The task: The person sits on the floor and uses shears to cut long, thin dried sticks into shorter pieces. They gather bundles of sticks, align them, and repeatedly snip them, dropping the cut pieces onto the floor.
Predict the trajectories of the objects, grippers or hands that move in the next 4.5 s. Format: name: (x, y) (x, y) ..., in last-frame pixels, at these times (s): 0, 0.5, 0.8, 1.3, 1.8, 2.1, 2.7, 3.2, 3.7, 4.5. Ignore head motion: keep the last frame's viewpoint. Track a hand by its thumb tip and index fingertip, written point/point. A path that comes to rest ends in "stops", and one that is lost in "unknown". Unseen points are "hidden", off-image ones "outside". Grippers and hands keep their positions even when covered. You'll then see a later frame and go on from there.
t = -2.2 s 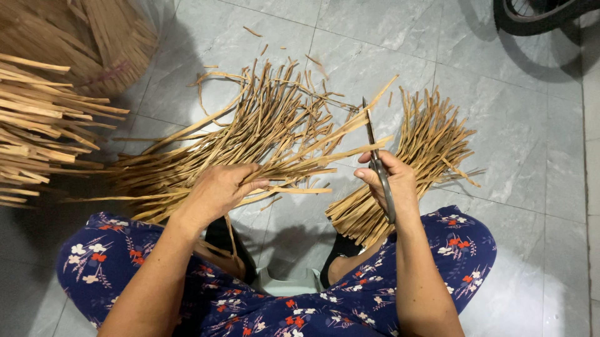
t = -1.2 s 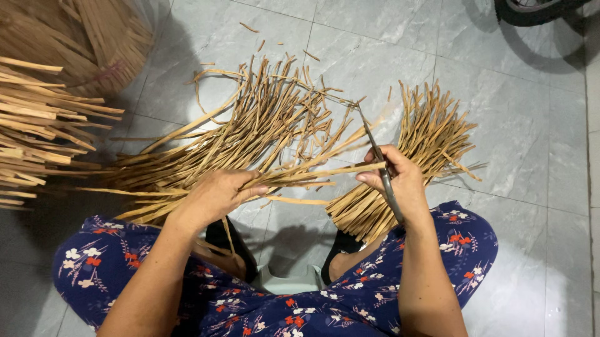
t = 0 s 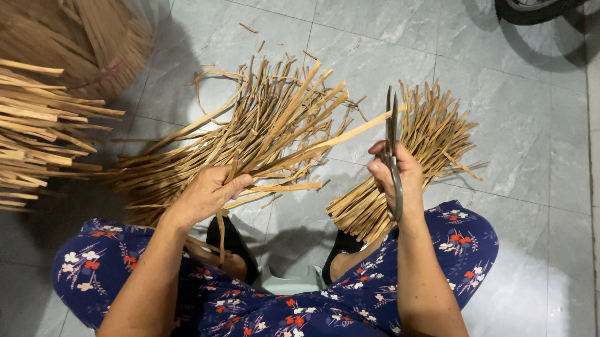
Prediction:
metal shears: (391, 153) (386, 151) (362, 150) (299, 174) (323, 176) (395, 132) (573, 181) (550, 182) (522, 177) (468, 137)
bundle of dried sticks: (258, 164) (252, 155) (246, 127) (272, 116) (309, 139) (368, 145) (423, 145) (391, 174) hidden hidden
left hand: (249, 179)/(241, 189) (245, 171)/(243, 181) (248, 147)/(265, 152) (287, 106)/(286, 118) (319, 124)/(299, 93) (342, 197)/(341, 158) (400, 176)/(396, 157) (367, 208)/(365, 188) (342, 197)/(341, 183) (209, 182)/(200, 174)
right hand: (367, 162)/(374, 151) (367, 157)/(369, 149) (344, 159)/(348, 141) (276, 189)/(293, 151) (295, 169)/(306, 148) (366, 136)/(377, 116) (574, 169)/(575, 160) (545, 174)/(547, 166) (537, 167)/(531, 163) (460, 132)/(459, 128)

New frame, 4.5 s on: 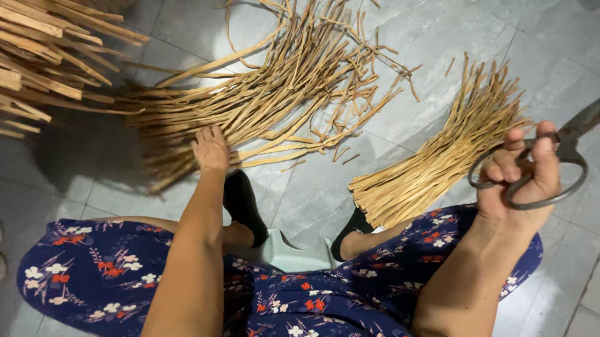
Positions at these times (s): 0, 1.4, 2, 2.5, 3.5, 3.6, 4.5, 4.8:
metal shears: (553, 152) (534, 135) (527, 135) (515, 124) (436, 140) (424, 132) (318, 212) (311, 226)
bundle of dried sticks: hidden (237, 83) (302, 129) (302, 82) (337, 85) (342, 85) (298, 84) (299, 79)
left hand: (223, 142)/(215, 133) (254, 97)/(248, 91) (307, 160)/(300, 161) (315, 75)/(318, 80) (358, 72)/(359, 74) (362, 78)/(361, 77) (318, 33)/(317, 46) (319, 36)/(332, 48)
right hand: (545, 143)/(544, 138) (528, 124)/(533, 116) (517, 128)/(522, 118) (503, 118)/(508, 104) (434, 137)/(423, 119) (413, 140)/(408, 121) (304, 216)/(310, 198) (302, 232)/(305, 214)

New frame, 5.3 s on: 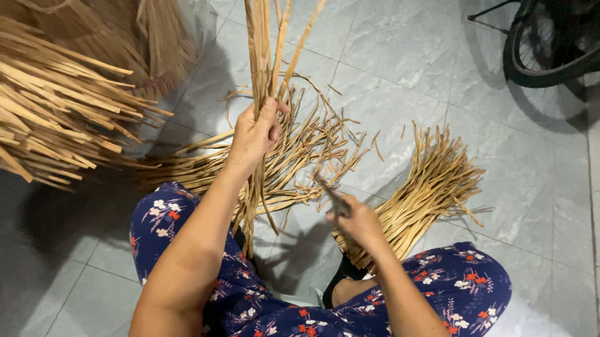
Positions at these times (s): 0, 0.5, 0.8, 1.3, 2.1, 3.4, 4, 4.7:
metal shears: (336, 199) (380, 164) (376, 164) (396, 171) (385, 170) (388, 172) (408, 164) (402, 166)
bundle of dried sticks: (262, 117) (312, 133) (316, 153) (313, 149) (308, 148) (299, 155) (303, 164) (302, 171)
left hand: (270, 100)/(286, 113) (312, 148)/(314, 148) (318, 163)/(309, 151) (305, 164)/(306, 155) (298, 160)/(301, 165) (289, 166)/(280, 182) (291, 180)/(272, 196) (290, 184)/(272, 199)
right hand: (328, 219)/(337, 209) (360, 191)/(380, 150) (353, 187)/(370, 154) (370, 185)/(383, 164) (364, 184)/(373, 169) (367, 183)/(376, 167) (388, 171)/(394, 157) (382, 172)/(390, 163)

